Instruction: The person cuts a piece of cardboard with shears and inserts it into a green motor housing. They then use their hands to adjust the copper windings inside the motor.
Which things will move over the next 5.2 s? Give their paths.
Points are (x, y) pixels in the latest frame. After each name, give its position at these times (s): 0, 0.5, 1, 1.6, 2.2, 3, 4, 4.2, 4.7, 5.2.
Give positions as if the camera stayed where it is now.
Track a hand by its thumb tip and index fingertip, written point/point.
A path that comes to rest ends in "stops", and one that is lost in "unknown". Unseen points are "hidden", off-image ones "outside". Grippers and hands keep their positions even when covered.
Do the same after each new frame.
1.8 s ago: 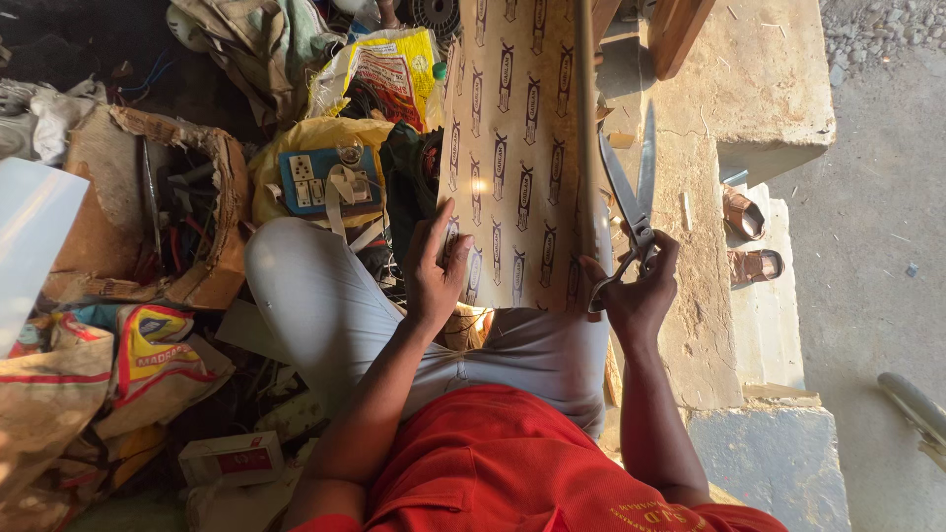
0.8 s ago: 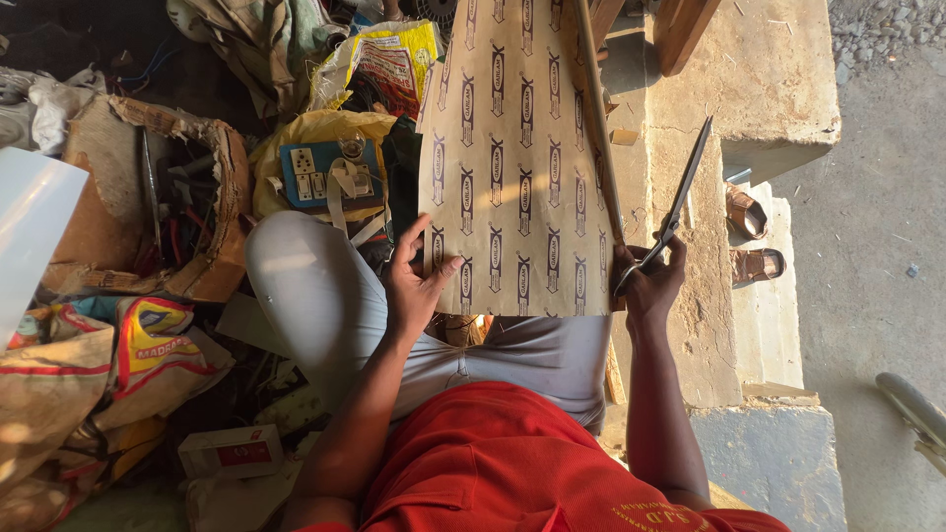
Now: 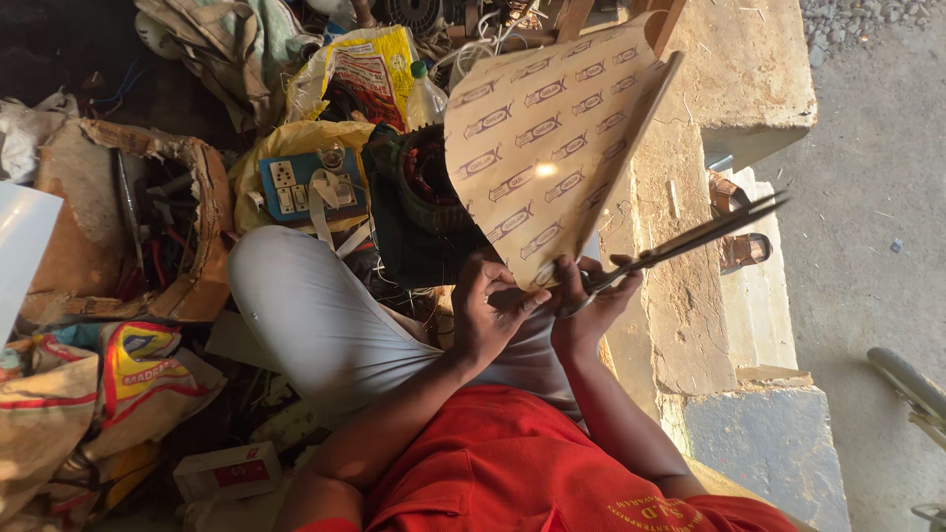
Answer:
printed tan cardboard sheet: (550, 148) (572, 149) (574, 125) (613, 182) (597, 169) (599, 180) (592, 186) (591, 177) (598, 178) (602, 184)
large metal shears: (650, 257) (630, 261) (548, 332) (534, 335) (530, 333) (534, 330) (535, 323) (530, 320) stops
left hand: (545, 293)/(513, 275) (519, 294)/(495, 242) (507, 227)/(481, 161) (506, 301)/(481, 229) (498, 303)/(464, 235) (504, 310)/(473, 239) (517, 300)/(486, 219) (512, 301)/(480, 217) (510, 306)/(480, 221) (514, 320)/(483, 231)
right hand: (567, 261)/(611, 259) (556, 272)/(598, 264) (561, 388)/(534, 336) (529, 372)/(523, 332) (523, 376)/(522, 331) (531, 377)/(521, 326) (555, 371)/(516, 324) (547, 372)/(515, 323) (529, 371)/(515, 325) (533, 365)/(512, 334)

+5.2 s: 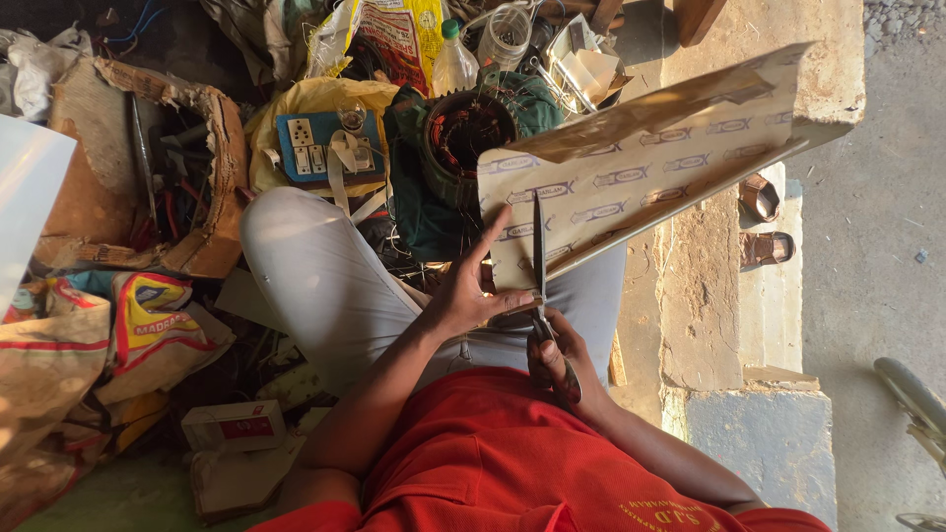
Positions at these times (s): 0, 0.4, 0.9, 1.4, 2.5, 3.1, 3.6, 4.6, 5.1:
printed tan cardboard sheet: (636, 166) (632, 167) (611, 151) (588, 146) (579, 154) (604, 171) (638, 183) (662, 174) (673, 189)
large metal shears: (541, 300) (541, 308) (529, 312) (512, 302) (511, 303) (513, 305) (517, 298) (511, 259) (507, 260)
left hand: (531, 302)/(505, 208) (534, 313)/(506, 217) (523, 320)/(483, 222) (495, 294)/(446, 186) (489, 271)/(434, 172) (498, 297)/(453, 189) (511, 314)/(473, 206) (496, 238)/(470, 163) (499, 251)/(466, 170)
right hand: (548, 348)/(525, 316) (540, 360)/(529, 318) (523, 361)/(513, 311) (528, 358)/(502, 319) (515, 368)/(506, 318) (516, 365)/(510, 317) (518, 350)/(515, 314) (505, 299)/(509, 274) (496, 304)/(504, 271)

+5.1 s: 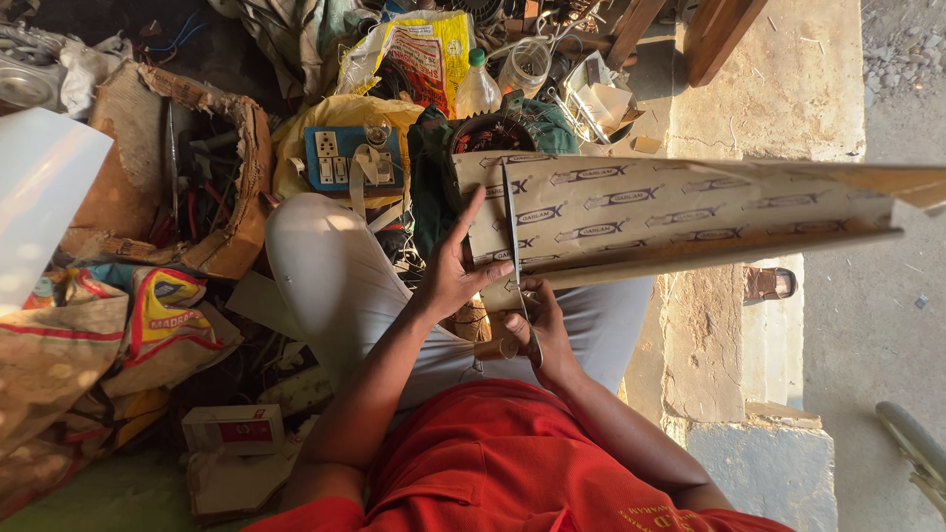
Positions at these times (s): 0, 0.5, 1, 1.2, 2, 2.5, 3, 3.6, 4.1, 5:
printed tan cardboard sheet: (680, 214) (666, 248) (666, 259) (660, 261) (712, 281) (713, 286) (282, 162) (295, 161) stops
large metal shears: (517, 276) (509, 270) (506, 263) (500, 264) (494, 273) (510, 371) (530, 422) (711, 224) hidden hidden
narrow tan cardboard strip: (491, 259) (486, 283) (487, 294) (487, 305) (477, 326) (487, 350) (263, 304) (229, 298) (483, 92) (483, 110)
left hand: (511, 268)/(482, 188) (506, 293)/(478, 212) (505, 315)/(478, 240) (501, 320)/(474, 246) (480, 320)/(432, 274) (528, 305)/(519, 268) (169, 270)/(153, 263) (161, 291)/(177, 270) (500, 101)/(504, 86) (477, 131)/(478, 101)
right hand: (507, 318)/(513, 287) (505, 315)/(505, 283) (508, 306)/(499, 281) (508, 314)/(495, 285) (520, 331)/(497, 297) (579, 414)/(509, 371) (609, 451)/(529, 399) (671, 254)/(707, 238) (558, 324)/(568, 317) (526, 80)/(526, 74)

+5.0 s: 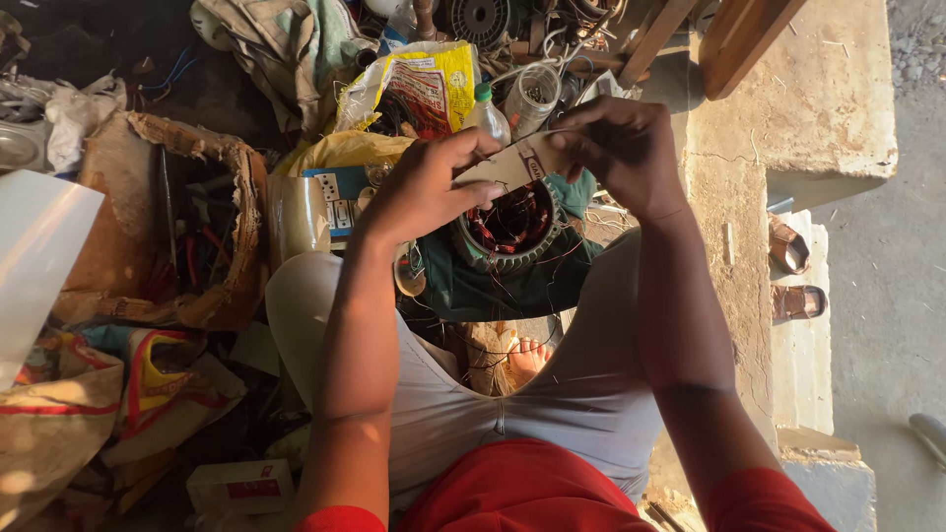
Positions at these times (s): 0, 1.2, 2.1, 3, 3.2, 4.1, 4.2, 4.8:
narrow tan cardboard strip: (503, 168) (476, 117) (438, 116) (486, 130) (474, 110) (479, 127) (486, 124) (500, 152)
left hand: (497, 192)/(496, 159) (417, 138)/(422, 116) (411, 119)/(417, 87) (466, 119)/(469, 107) (439, 102)/(446, 80) (455, 124)/(468, 113) (464, 116)/(479, 107) (489, 134)/(495, 133)
right hand: (550, 136)/(550, 130) (534, 145)/(546, 109) (567, 306)/(553, 215) (549, 123)/(547, 110) (539, 119)/(542, 78) (514, 135)/(514, 128) (513, 131)/(511, 123) (522, 169)/(539, 167)

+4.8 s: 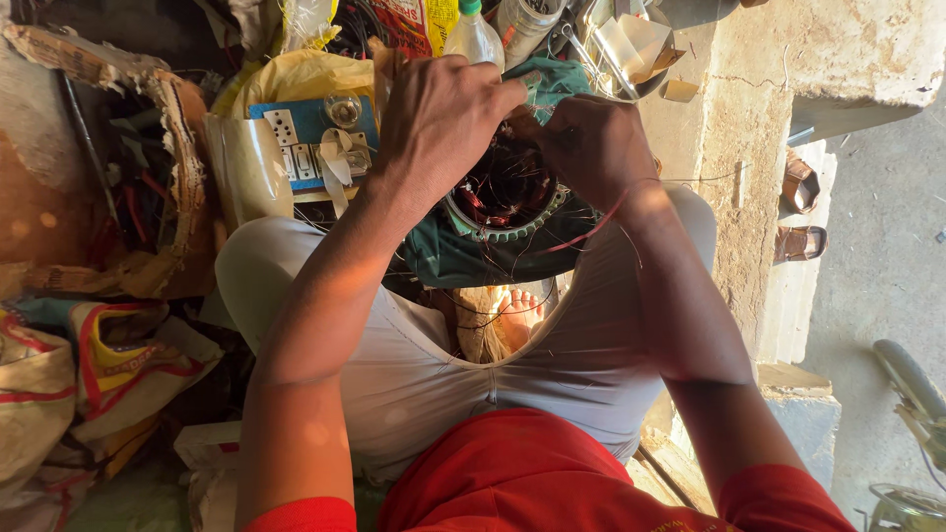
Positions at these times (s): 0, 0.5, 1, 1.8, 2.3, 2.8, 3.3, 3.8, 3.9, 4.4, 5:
narrow tan cardboard strip: (510, 115) (509, 122) (516, 126) (524, 129) (523, 132) (503, 122) (505, 122) (508, 120) (508, 122) (441, 202) (434, 216)
left hand: (497, 92)/(505, 89) (493, 95)/(491, 110) (492, 98)/(489, 104) (506, 108)/(506, 112) (504, 103)/(503, 109) (474, 115)/(471, 104) (475, 117)/(473, 111) (468, 119)/(475, 121) (478, 118)/(478, 117) (469, 121)/(469, 121) (458, 133)/(454, 137)
right hand: (537, 137)/(559, 136) (538, 142)/(531, 128) (536, 147)/(538, 141) (536, 156)/(546, 156) (536, 155)/(538, 149) (535, 148)/(542, 148) (530, 148)/(540, 143) (520, 137)/(532, 131) (519, 137)/(530, 131) (540, 128)/(545, 133) (534, 127)/(539, 133)

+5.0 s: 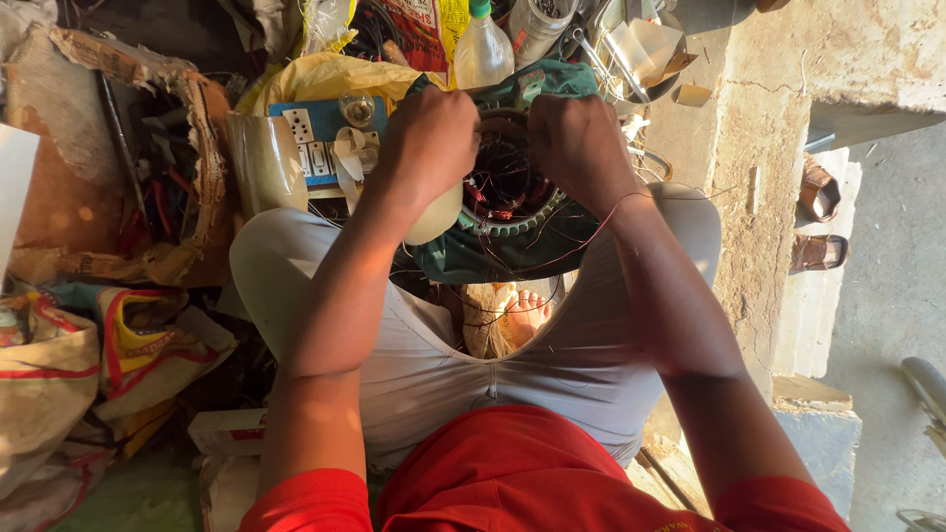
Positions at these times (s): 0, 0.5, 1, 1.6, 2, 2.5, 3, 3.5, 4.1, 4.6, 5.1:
narrow tan cardboard strip: (436, 210) (442, 212) (446, 217) (466, 215) (473, 213) (469, 208) (466, 207) (462, 204) (458, 210) (455, 211) (449, 212)
left hand: (460, 131)/(457, 135) (478, 131)/(459, 136) (467, 140)/(456, 137) (467, 157)/(445, 165) (476, 136)/(469, 125) (470, 134)/(469, 117) (466, 143)/(456, 127) (462, 148)/(454, 142) (464, 187)/(465, 175) (463, 190)/(466, 175) (459, 195)/(464, 181)
right hand: (532, 125)/(538, 132) (518, 118)/(524, 116) (507, 115)/(514, 112) (519, 116)/(521, 117) (509, 114)/(508, 104) (504, 150)/(493, 132) (483, 145)/(464, 146) (501, 171)/(473, 152) (519, 175)/(505, 146) (494, 167)/(461, 153) (476, 154)/(469, 141)

